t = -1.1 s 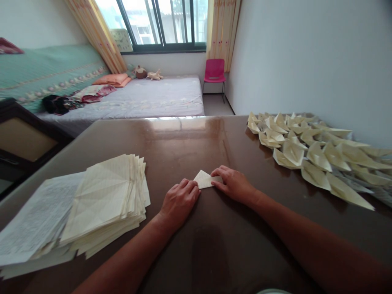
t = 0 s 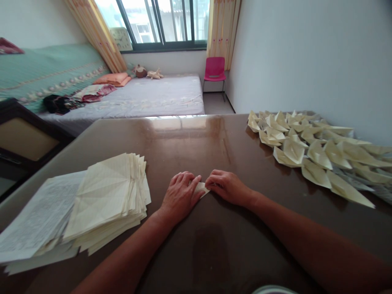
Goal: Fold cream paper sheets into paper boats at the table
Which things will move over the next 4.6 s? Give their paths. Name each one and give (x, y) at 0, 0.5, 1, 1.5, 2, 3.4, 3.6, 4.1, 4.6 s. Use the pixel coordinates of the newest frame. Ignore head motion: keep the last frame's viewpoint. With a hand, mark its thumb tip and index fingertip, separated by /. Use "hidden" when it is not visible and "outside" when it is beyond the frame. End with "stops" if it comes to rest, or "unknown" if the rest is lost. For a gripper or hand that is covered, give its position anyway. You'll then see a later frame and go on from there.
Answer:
small folded cream paper: (202, 189) (203, 189) (203, 189) (200, 190) (201, 191) (198, 176) (198, 175) (201, 188) (205, 192)
left hand: (202, 192)/(201, 178) (201, 189)/(204, 181) (200, 189)/(204, 179) (199, 187)/(201, 181) (200, 187)/(204, 183) (192, 180)/(192, 166) (189, 177)/(190, 172) (198, 185)/(196, 185) (199, 187)/(200, 189)
right hand: (210, 185)/(208, 189) (210, 182)/(207, 185) (211, 181)/(209, 182) (213, 187)/(207, 188) (207, 186)/(208, 188) (212, 176)/(214, 181) (212, 176)/(215, 182) (207, 186)/(202, 180) (207, 186)/(210, 187)

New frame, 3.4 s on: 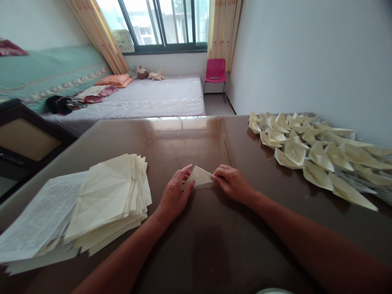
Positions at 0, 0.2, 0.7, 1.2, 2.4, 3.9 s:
small folded cream paper: (199, 177) (199, 176) (202, 190) (206, 193) stops
left hand: (193, 181)/(193, 167) (190, 178)/(191, 173) (199, 187)/(197, 186) (200, 188)/(201, 190) (202, 192)/(205, 186) (203, 192)/(201, 197)
right hand: (213, 177)/(215, 182) (213, 177)/(216, 183) (208, 188)/(203, 182) (208, 187)/(211, 188) (211, 183)/(212, 185) (208, 189)/(211, 191)

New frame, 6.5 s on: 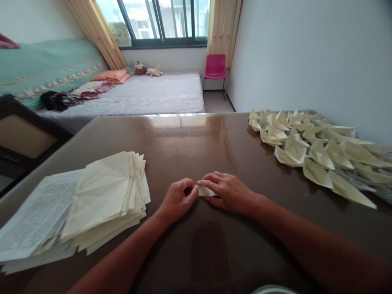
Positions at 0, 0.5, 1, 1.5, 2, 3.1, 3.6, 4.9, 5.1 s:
left hand: (198, 187)/(191, 196) (203, 187)/(200, 193) (204, 190)/(201, 182) (204, 190)/(205, 184) (201, 192)/(204, 177) (194, 187)/(197, 188) (198, 191)/(201, 190) (204, 204)/(204, 191) (201, 196)/(204, 190)
right hand: (207, 197)/(198, 185) (208, 194)/(201, 187) (206, 195)/(201, 186) (213, 186)/(208, 181) (208, 190)/(195, 177) (218, 191)/(210, 187) (216, 188)/(214, 189) (207, 183)/(208, 184) (208, 186)/(205, 183)

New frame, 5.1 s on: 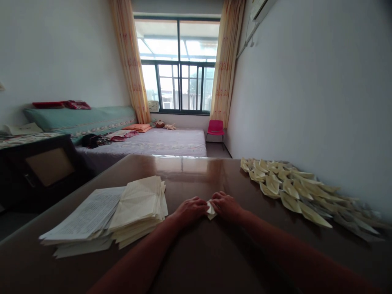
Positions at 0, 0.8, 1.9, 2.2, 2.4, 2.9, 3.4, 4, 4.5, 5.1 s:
small folded cream paper: (211, 210) (214, 219) (216, 218) (215, 217) (215, 218) (215, 219) (216, 218) (218, 225) (218, 223) (215, 212)
left hand: (207, 213)/(210, 211) (210, 222)/(209, 222) (211, 221)/(212, 221) (209, 215)/(209, 219) (208, 212)/(209, 209) (210, 215)/(213, 213) (209, 219)/(217, 219) (212, 229)/(214, 230) (212, 224)/(215, 222) (205, 213)/(209, 212)
right hand: (212, 205)/(210, 206) (219, 217)/(213, 216) (223, 221)/(219, 221) (220, 212)/(220, 214) (219, 211)/(219, 210) (219, 213)/(218, 213) (224, 214)/(224, 215) (222, 220)/(224, 219) (220, 217)/(221, 216) (215, 217)/(214, 209)

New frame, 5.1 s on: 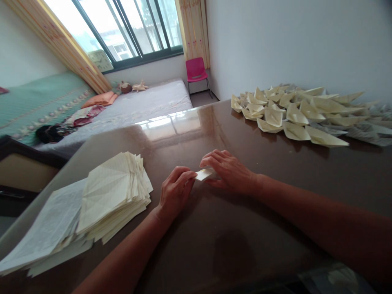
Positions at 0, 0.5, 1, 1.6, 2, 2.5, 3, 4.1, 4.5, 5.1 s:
small folded cream paper: (204, 174) (207, 180) (203, 177) (203, 176) (203, 177) (203, 177) (204, 176) (201, 182) (201, 182) (199, 176)
left hand: (192, 179)/(196, 176) (199, 187)/(205, 186) (197, 181)/(198, 177) (200, 185)/(204, 178) (200, 189)/(201, 183) (198, 193)/(197, 187) (194, 184)/(201, 177) (200, 186)/(205, 167) (198, 187)/(203, 167) (200, 184)/(202, 163)
right hand: (204, 181)/(202, 172) (211, 180)/(207, 178) (210, 172)/(209, 174) (209, 172)/(208, 174) (216, 179)/(208, 179) (218, 181)/(214, 180) (206, 180)/(203, 173) (203, 190)/(197, 177) (205, 191)/(198, 180) (204, 183)/(199, 177)

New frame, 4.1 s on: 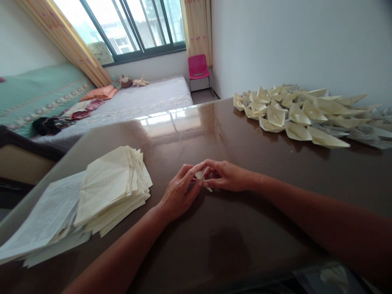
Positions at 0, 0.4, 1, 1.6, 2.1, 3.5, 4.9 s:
left hand: (201, 182)/(206, 163) (199, 182)/(205, 163) (200, 180)/(204, 159) (197, 177)/(196, 163) (197, 182)/(201, 181) (200, 195)/(205, 190) (200, 181)/(198, 184)
right hand: (204, 186)/(198, 173) (206, 187)/(199, 176) (204, 180)/(200, 174) (207, 177)/(200, 166) (210, 177)/(205, 174) (216, 188)/(205, 190) (203, 183)/(203, 180)

